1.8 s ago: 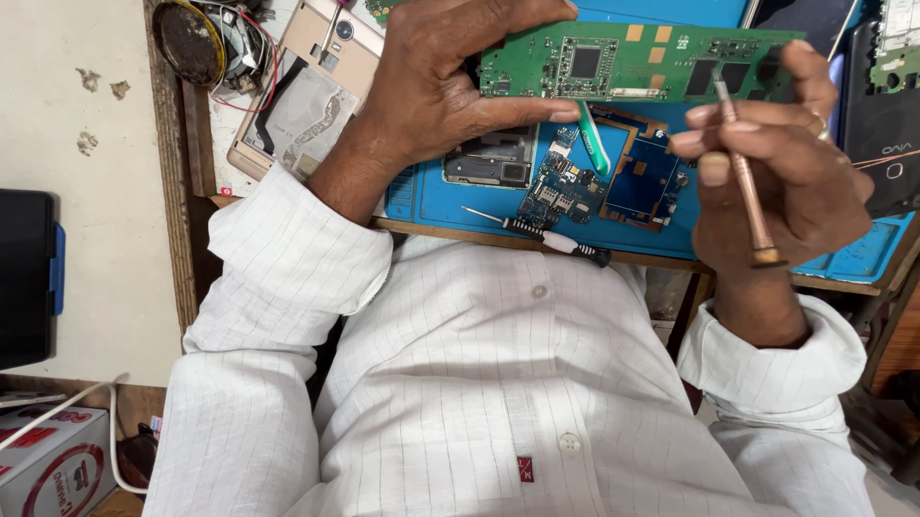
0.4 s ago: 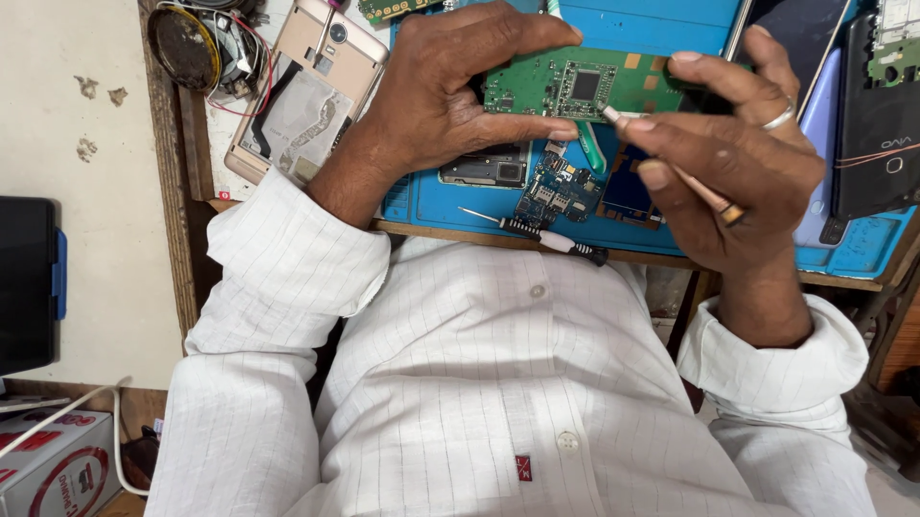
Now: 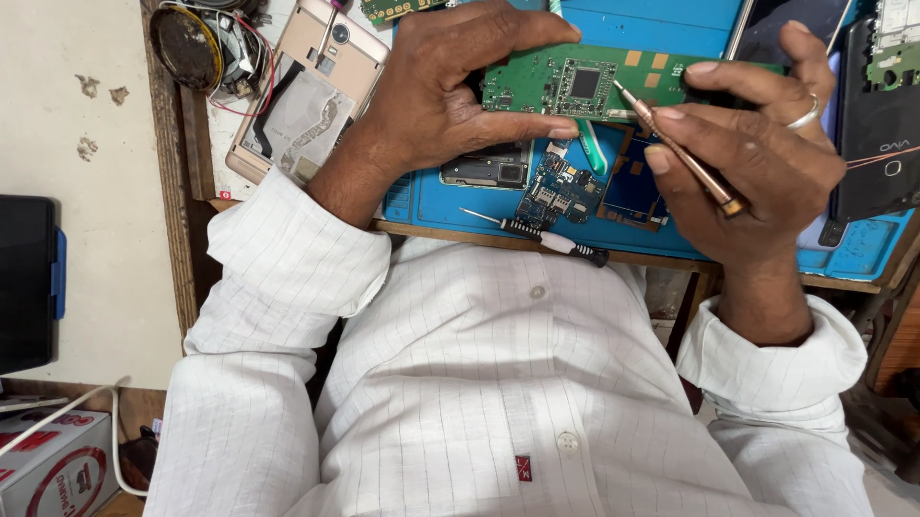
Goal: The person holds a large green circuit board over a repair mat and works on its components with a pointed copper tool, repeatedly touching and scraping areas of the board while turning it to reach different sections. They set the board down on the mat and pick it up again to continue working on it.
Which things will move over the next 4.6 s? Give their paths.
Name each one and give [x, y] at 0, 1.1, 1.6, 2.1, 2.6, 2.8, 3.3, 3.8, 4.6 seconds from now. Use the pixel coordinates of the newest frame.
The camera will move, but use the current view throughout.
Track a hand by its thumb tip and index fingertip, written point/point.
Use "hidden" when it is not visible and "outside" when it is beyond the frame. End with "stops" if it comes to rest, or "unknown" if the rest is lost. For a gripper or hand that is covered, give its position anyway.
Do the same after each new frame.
large green circuit board: [650, 85] [645, 92] [646, 91] [642, 110] [647, 105] [640, 106] [651, 90] [653, 52] [683, 43]
pointed copper screwdriver: [678, 149] [650, 165] [675, 154] [671, 155] [683, 155] [651, 167] [637, 182] [887, 63] hidden
left hand: [556, 136]/[559, 48] [558, 141]/[565, 48] [558, 142]/[568, 52] [559, 166]/[578, 80] [562, 161]/[571, 72] [559, 160]/[567, 73] [561, 141]/[566, 50] [552, 121]/[552, 18] [549, 97]/[519, 17]
right hand: [649, 148]/[665, 126] [616, 162]/[630, 148] [641, 149]/[650, 140] [640, 150]/[649, 140] [648, 144]/[656, 136] [620, 158]/[632, 152] [616, 167]/[619, 165] [835, 68]/[881, 6] [815, 53]/[767, 77]

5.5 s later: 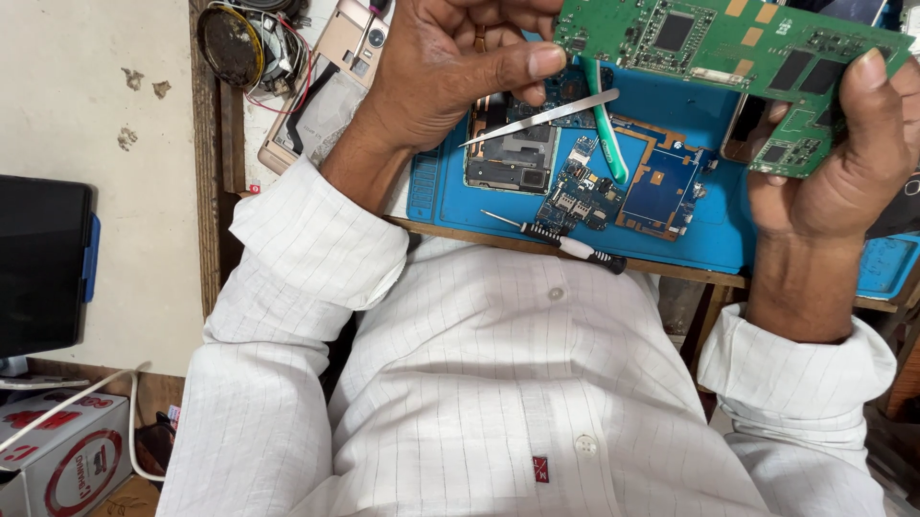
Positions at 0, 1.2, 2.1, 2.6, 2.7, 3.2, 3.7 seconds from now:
large green circuit board: [747, 46] [729, 53] [705, 68] [700, 64] [705, 64] [702, 66] [707, 74]
pointed copper screwdriver: hidden [801, 16] [792, 38] hidden hidden hidden hidden
left hand: [544, 66]/[548, 21] [548, 27]/[546, 21] [567, 42]/[557, 34] [565, 44]/[541, 56] [568, 54]/[543, 55] [584, 113]/[579, 17] [579, 124]/[584, 20]
right hand: [856, 63]/[793, 101] [840, 92]/[800, 118] [811, 92]/[776, 118] [822, 89]/[782, 103] [827, 82]/[784, 102] [826, 79]/[785, 97] [833, 98]/[793, 96]

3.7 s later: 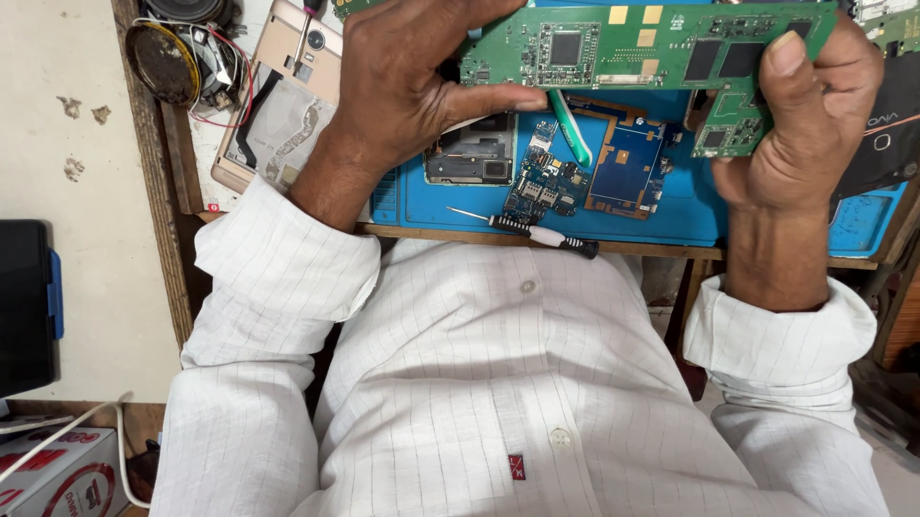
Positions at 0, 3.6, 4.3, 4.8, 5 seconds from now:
large green circuit board: [650, 46] outside outside outside outside
left hand: [527, 110]/[515, 3] [626, 370]/[775, 304] [691, 413]/[772, 393] unknown
right hand: [780, 59]/[743, 61] outside outside outside outside

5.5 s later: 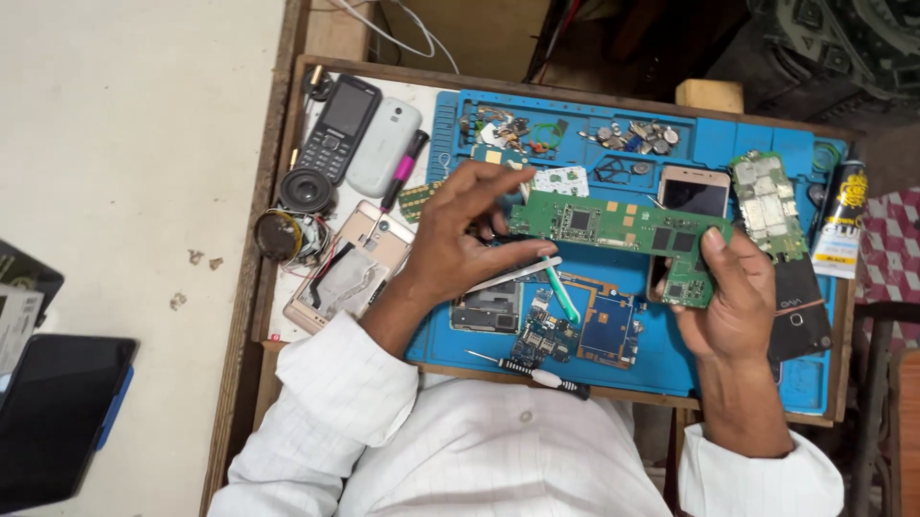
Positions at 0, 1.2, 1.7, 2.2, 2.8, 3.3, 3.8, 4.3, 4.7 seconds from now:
pointed copper screwdriver: hidden [653, 206] hidden hidden hidden [658, 210] [663, 209] [673, 216] [673, 214]
left hand: [546, 255]/[535, 178] [548, 261]/[526, 200] [537, 245]/[523, 198] [536, 252]/[522, 209] [537, 255]/[523, 210] [543, 273]/[527, 197] [546, 271]/[534, 202] [550, 274]/[535, 210] [552, 279]/[537, 213]
right hand: [716, 235]/[684, 236] [715, 235]/[682, 235] [725, 233]/[691, 230] [726, 236]/[692, 233] [725, 234]/[693, 234] [717, 239]/[686, 243] [714, 242]/[684, 249] [719, 251]/[689, 264] [717, 249]/[691, 263]

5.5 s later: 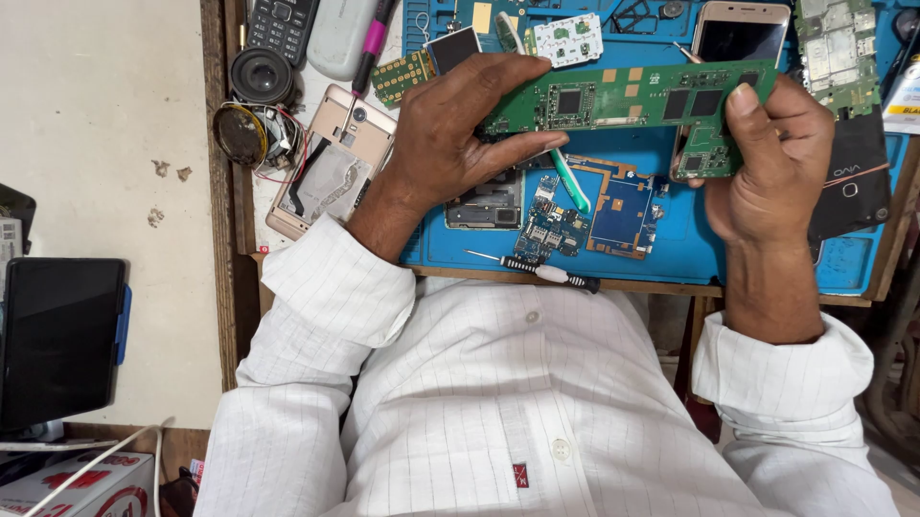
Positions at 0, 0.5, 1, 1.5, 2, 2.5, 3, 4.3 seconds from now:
large green circuit board: [632, 98] [632, 99] [630, 97] [630, 100] [630, 95] [620, 96] [595, 103] [544, 86]
pointed copper screwdriver: [689, 55] [681, 59] [674, 59] [683, 57] [695, 55] hidden hidden [622, 130]
left hand: [560, 149]/[544, 64] [560, 149]/[542, 67] [558, 154]/[541, 69] [554, 154]/[538, 71] [554, 139]/[537, 61] [557, 140]/[532, 55] [554, 130]/[514, 30] [527, 84]/[537, 72]
right hand: [744, 97]/[712, 109] [742, 99]/[709, 115] [746, 94]/[708, 109] [743, 105]/[712, 114] [735, 104]/[703, 117] [727, 111]/[697, 121] [666, 161]/[643, 156] [623, 143]/[623, 111]

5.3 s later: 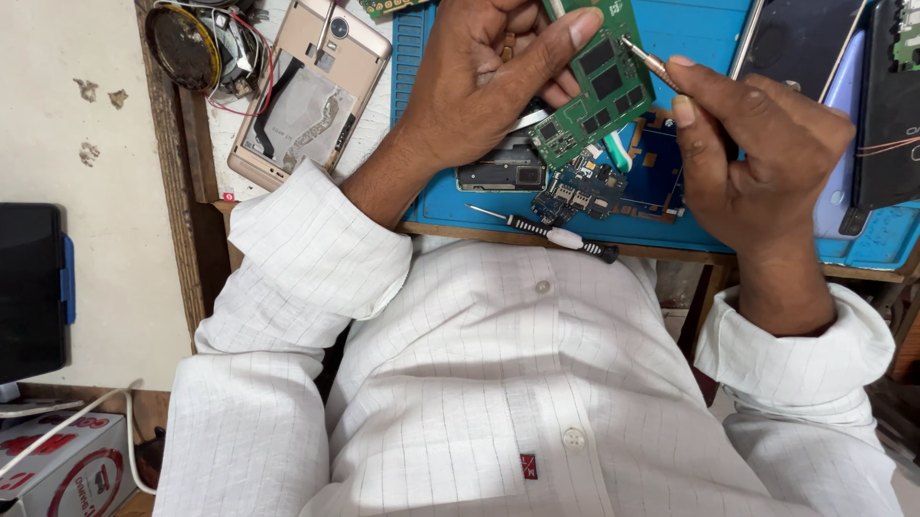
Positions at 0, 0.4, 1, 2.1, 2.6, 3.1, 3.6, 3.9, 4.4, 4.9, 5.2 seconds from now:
large green circuit board: [588, 34] [592, 42] [595, 70] hidden hidden hidden [571, 12] [563, 14] [564, 30] [572, 29] [567, 37]
pointed copper screwdriver: [678, 83] [689, 91] [686, 102] [664, 80] [709, 44] [683, 60] [748, 14] [711, 73] [667, 96] [660, 91] [658, 90]
left hand: [577, 35]/[590, 18] [570, 38]/[583, 25] [577, 50]/[580, 61] unknown
right hand: [678, 93]/[682, 66] [693, 106]/[693, 81] [685, 115]/[686, 86] [664, 116]/[642, 100] [714, 98]/[683, 70] [695, 108]/[664, 85] [734, 73]/[710, 36] [713, 98]/[713, 41] [673, 114]/[668, 84] [659, 103]/[665, 69] [663, 105]/[664, 78]

